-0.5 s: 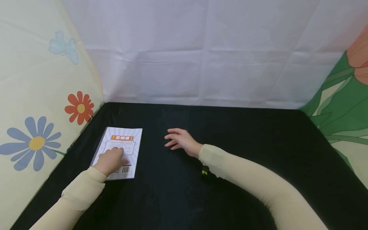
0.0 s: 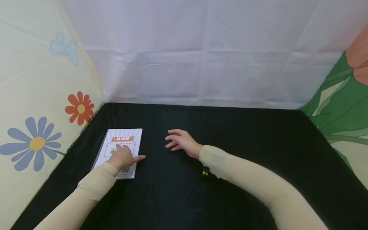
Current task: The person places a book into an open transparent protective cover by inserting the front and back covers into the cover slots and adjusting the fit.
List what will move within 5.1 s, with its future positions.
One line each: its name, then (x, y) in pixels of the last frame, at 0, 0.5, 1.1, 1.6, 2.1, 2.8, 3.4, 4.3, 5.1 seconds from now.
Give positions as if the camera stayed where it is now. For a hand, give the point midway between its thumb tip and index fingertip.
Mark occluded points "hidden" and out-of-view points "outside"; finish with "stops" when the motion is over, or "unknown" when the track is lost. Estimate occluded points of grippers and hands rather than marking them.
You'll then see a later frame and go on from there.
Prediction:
illustrated book in transparent protective cover: (118, 153) (118, 152) (118, 151) (128, 142) (144, 141) (154, 135) (160, 133) (164, 133) (167, 133)
left hand: (141, 155) (139, 154) (141, 155) (141, 139) (143, 129) (152, 124) (155, 123) (153, 126) (156, 128)
right hand: (176, 134) (178, 135) (176, 136) (176, 137) (174, 140) (175, 137) (181, 134) (189, 131) (192, 131)

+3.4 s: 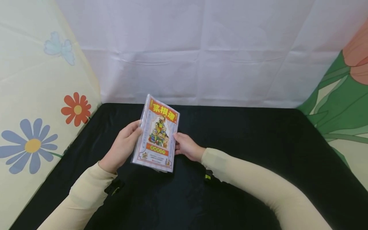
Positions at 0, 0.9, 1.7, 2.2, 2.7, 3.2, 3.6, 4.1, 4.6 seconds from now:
illustrated book in transparent protective cover: (157, 134) (162, 134) (164, 134) (168, 136) (174, 138) (177, 140) (178, 141) (179, 141) (182, 141)
left hand: (152, 124) (151, 126) (153, 129) (156, 131) (163, 135) (166, 139) (167, 141) (168, 142) (171, 142)
right hand: (179, 134) (187, 131) (190, 131) (196, 129) (200, 132) (203, 135) (204, 136) (205, 137) (207, 136)

